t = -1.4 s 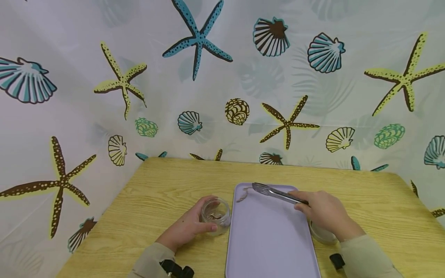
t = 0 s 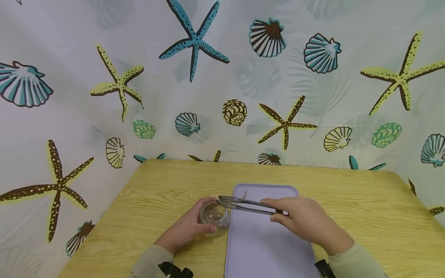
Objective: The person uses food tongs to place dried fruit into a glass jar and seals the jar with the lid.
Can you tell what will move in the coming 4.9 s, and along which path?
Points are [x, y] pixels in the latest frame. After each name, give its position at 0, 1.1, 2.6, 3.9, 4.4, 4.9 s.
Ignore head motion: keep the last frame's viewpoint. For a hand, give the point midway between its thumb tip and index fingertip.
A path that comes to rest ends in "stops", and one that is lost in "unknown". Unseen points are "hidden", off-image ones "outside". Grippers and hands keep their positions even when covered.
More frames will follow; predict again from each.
metal food tongs: [252, 205] [264, 201] [273, 199] [267, 195] [256, 200] [250, 204]
dried fruit slice: [243, 195] [243, 195] [245, 200] [234, 188] [220, 191] [213, 199]
right hand: [249, 203] [258, 199] [265, 196] [259, 194] [253, 199] [249, 202]

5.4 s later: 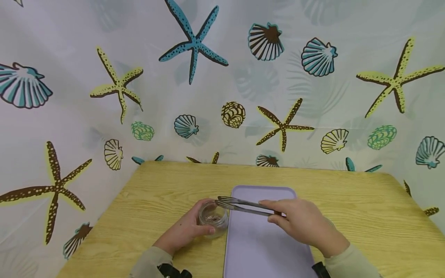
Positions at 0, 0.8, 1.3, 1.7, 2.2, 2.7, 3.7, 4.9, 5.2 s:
metal food tongs: [250, 206] [278, 193] [312, 186] [335, 195] [352, 207] [358, 217] [361, 219] stops
round beige jar lid: [321, 231] [321, 231] [321, 231] [321, 231] [321, 231] [321, 231] [321, 230] [318, 219] [302, 209]
right hand: [248, 204] [269, 193] [300, 188] [317, 193] [329, 203] [323, 200] [298, 221] [293, 209] [279, 200]

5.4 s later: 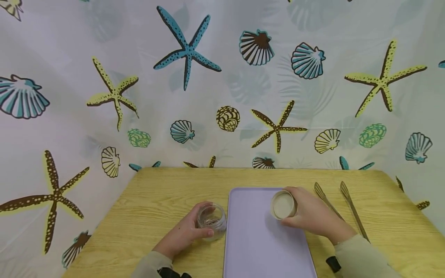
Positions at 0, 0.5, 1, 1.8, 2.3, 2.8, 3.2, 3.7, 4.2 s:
round beige jar lid: [284, 205] [247, 202] [231, 203] [219, 209] [215, 218] [214, 216] [213, 219] stops
right hand: [264, 198] [233, 197] [217, 196] [204, 202] [201, 210] [206, 211] [200, 214] stops

